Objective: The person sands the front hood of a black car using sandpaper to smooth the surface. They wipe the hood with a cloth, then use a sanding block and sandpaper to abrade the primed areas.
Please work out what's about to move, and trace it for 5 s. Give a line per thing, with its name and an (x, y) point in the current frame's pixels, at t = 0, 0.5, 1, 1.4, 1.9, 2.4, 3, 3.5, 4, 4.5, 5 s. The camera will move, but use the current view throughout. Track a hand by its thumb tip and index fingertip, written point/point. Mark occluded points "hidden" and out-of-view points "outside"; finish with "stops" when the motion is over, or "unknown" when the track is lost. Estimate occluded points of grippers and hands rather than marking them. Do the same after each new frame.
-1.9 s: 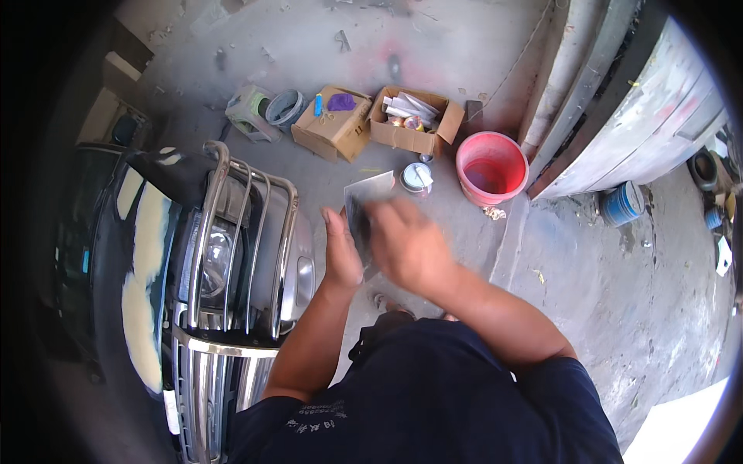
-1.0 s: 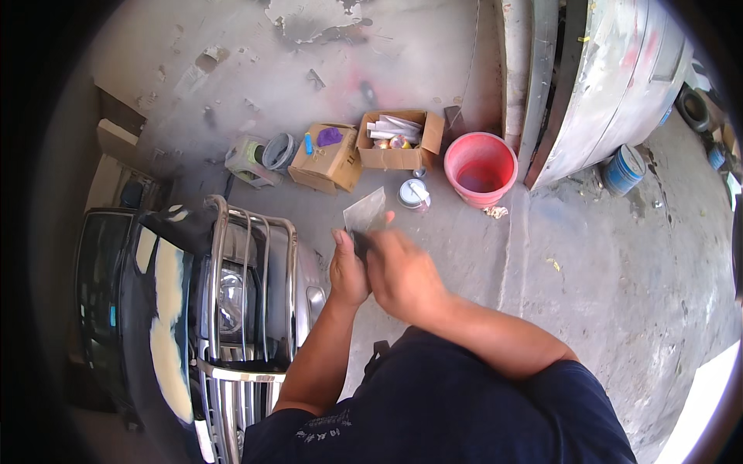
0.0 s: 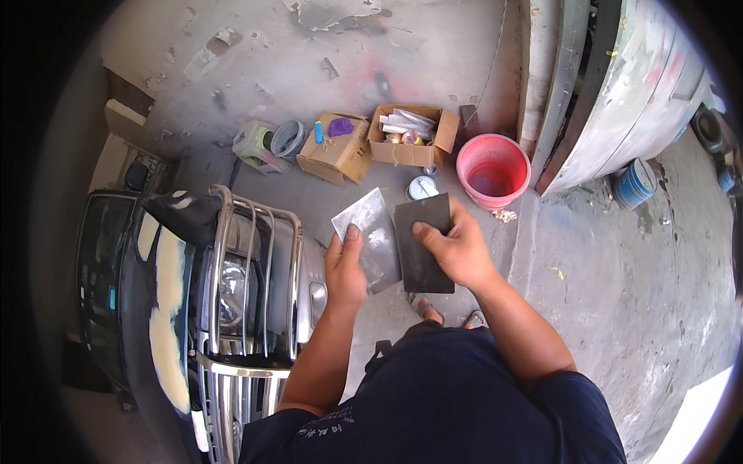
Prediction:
putty-stained steel spreader: (370, 240) (365, 234) (368, 246) (365, 246) (363, 250) (368, 252) (372, 258) (371, 251) (382, 241) (382, 247) (400, 276)
dark smooth steel spreader: (424, 244) (409, 258) (406, 254) (409, 262) (411, 258) (410, 266) (409, 260) (414, 245) (422, 259) (424, 233) (433, 230)
left hand: (352, 229)/(363, 218) (368, 234)/(371, 225) (380, 254)/(377, 235) (375, 252)/(368, 222) (375, 260)/(370, 229) (376, 262)/(371, 231) (381, 261)/(379, 235) (386, 250)/(383, 228) (393, 247)/(389, 223) (390, 250)/(388, 229) (399, 262)/(399, 246)
right hand: (419, 224)/(421, 205) (405, 239)/(416, 223) (400, 235)/(414, 215) (404, 238)/(416, 219) (408, 236)/(419, 218) (406, 242)/(418, 225) (404, 239)/(418, 221) (409, 230)/(422, 211) (418, 234)/(431, 214) (422, 216)/(433, 198) (430, 207)/(439, 185)

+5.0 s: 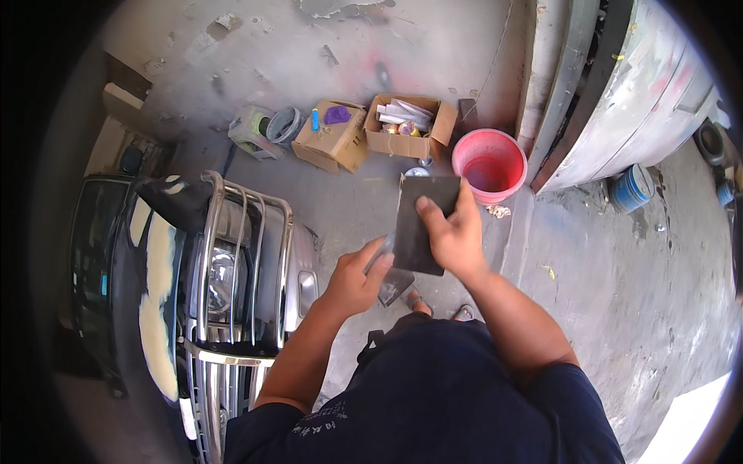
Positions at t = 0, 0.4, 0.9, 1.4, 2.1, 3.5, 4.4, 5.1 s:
putty-stained steel spreader: (388, 269) (380, 258) (410, 278) (407, 253) (415, 267) (384, 277) (382, 286) (378, 266)
dark smooth steel spreader: (424, 224) (415, 238) (436, 225) (456, 267) (465, 238) (445, 253) (445, 252) (438, 266)
left hand: (387, 255)/(388, 238) (355, 229)/(368, 228) (398, 243)/(413, 238) (395, 232)/(398, 221) (409, 244)/(419, 241) (399, 231)/(401, 234) (406, 251)/(405, 245) (395, 225)/(395, 231)
right hand: (422, 200)/(432, 178) (420, 238)/(420, 220) (425, 207)/(422, 198) (456, 257)/(449, 254) (457, 228)/(466, 230) (440, 247)/(445, 246) (440, 243)/(443, 241) (435, 266)/(438, 255)

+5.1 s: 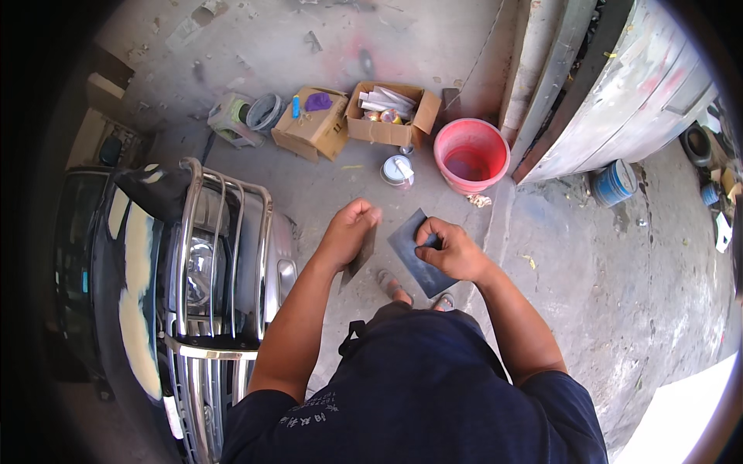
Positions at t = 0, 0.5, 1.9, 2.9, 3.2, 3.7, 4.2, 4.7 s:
putty-stained steel spreader: (361, 253) (367, 275) (385, 240) (398, 273) (413, 237) (402, 256) (440, 226) (460, 221)
dark smooth steel spreader: (423, 253) (426, 242) (375, 178) (361, 210) (379, 229) (378, 232) (380, 231) (389, 258)
left hand: (379, 210)/(378, 217) (389, 229)/(385, 239) (364, 191)/(365, 193) (333, 207)/(363, 183) (361, 222)/(380, 198) (360, 218)/(391, 199) (364, 226)/(390, 207) (365, 237)/(408, 246)
right hand: (420, 253)/(422, 242) (424, 239)/(428, 229) (402, 267)/(407, 250) (404, 252)/(391, 236) (419, 229)/(408, 210) (414, 230)/(403, 211) (442, 204)/(429, 186) (455, 208)/(427, 182)

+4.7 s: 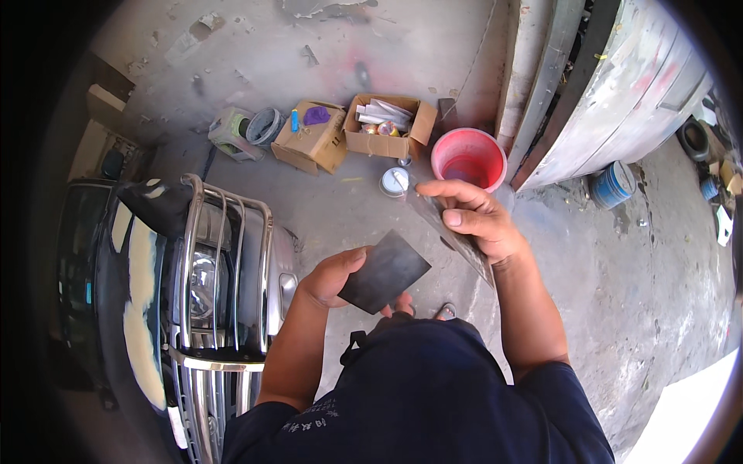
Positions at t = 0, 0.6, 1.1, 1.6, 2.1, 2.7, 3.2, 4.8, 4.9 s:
putty-stained steel spreader: (450, 234) (439, 210) (426, 252) (405, 225) (402, 229) (418, 214) (378, 219) (424, 214) (420, 220)
dark smooth steel spreader: (384, 271) (379, 273) (345, 247) (370, 242) (363, 254) (353, 246) (363, 244) (348, 234) (350, 237)
left hand: (361, 252)/(403, 260) (363, 259)/(395, 261) (332, 242)/(343, 233) (353, 260)/(365, 238) (343, 270)/(365, 252) (351, 259)/(350, 236) (359, 259)/(358, 234) (331, 229)/(336, 216) (335, 230)/(337, 216)
right hand: (444, 222)/(418, 198) (437, 209)/(428, 203) (428, 248)/(435, 248) (426, 245)/(414, 232) (427, 251)/(417, 239) (433, 238)/(424, 223) (409, 244)/(396, 224) (430, 222)/(429, 188) (425, 234)/(418, 205)

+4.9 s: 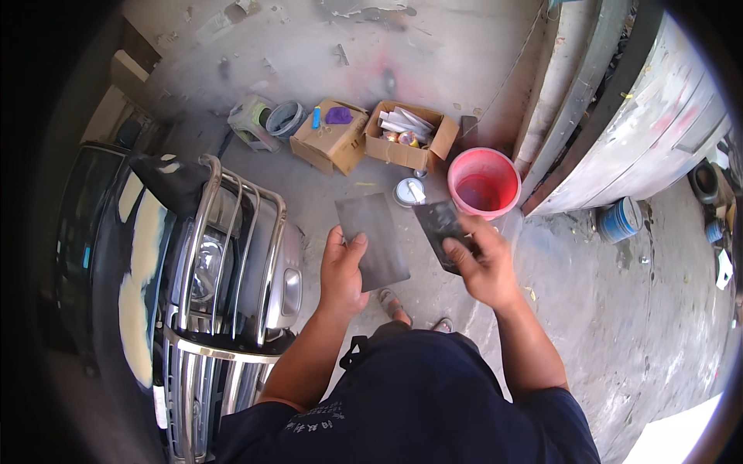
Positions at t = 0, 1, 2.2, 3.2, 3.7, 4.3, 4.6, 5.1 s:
putty-stained steel spreader: (445, 234) (464, 243) (489, 237) (466, 306) (434, 306) (430, 313) (435, 315) (434, 309)
dark smooth steel spreader: (373, 241) (416, 269) (379, 277) (475, 270) (422, 269) (417, 276) (422, 279) (424, 273)
left hand: (359, 233)/(362, 219) (405, 267)/(405, 259) (396, 240)/(389, 248) (331, 335)/(328, 333) (351, 441)/(355, 440) (350, 449)/(354, 449) stops
right hand: (447, 248)/(445, 219) (462, 242)/(464, 248) (491, 224)/(485, 233) (478, 279)/(478, 294) (428, 273)/(439, 287) (423, 280)/(436, 294) (429, 280)/(439, 295) (430, 277)/(436, 289)

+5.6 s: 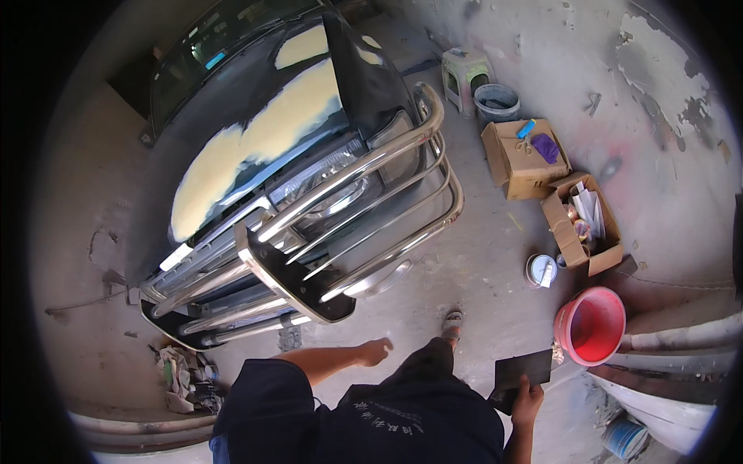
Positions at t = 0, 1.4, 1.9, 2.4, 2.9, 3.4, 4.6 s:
putty-stained steel spreader: (503, 399) (531, 326) (526, 278) (529, 272) (516, 261) (525, 252) (525, 270)
dark smooth steel spreader: (522, 370) (535, 309) (515, 273) (518, 227) (522, 228) (523, 233) (526, 241)
left hand: (388, 358)/(392, 352) (434, 305)/(431, 303) (512, 268)/(511, 267) (514, 219)/(513, 219) (521, 225)/(522, 218) (520, 229)/(523, 224) (527, 236)/(527, 232)
right hand: (526, 375)/(519, 389) (536, 314)/(535, 325) (522, 274)/(525, 279) (530, 270)/(532, 268) (519, 256)/(518, 249) (527, 247)/(524, 242) (525, 259)/(525, 260)

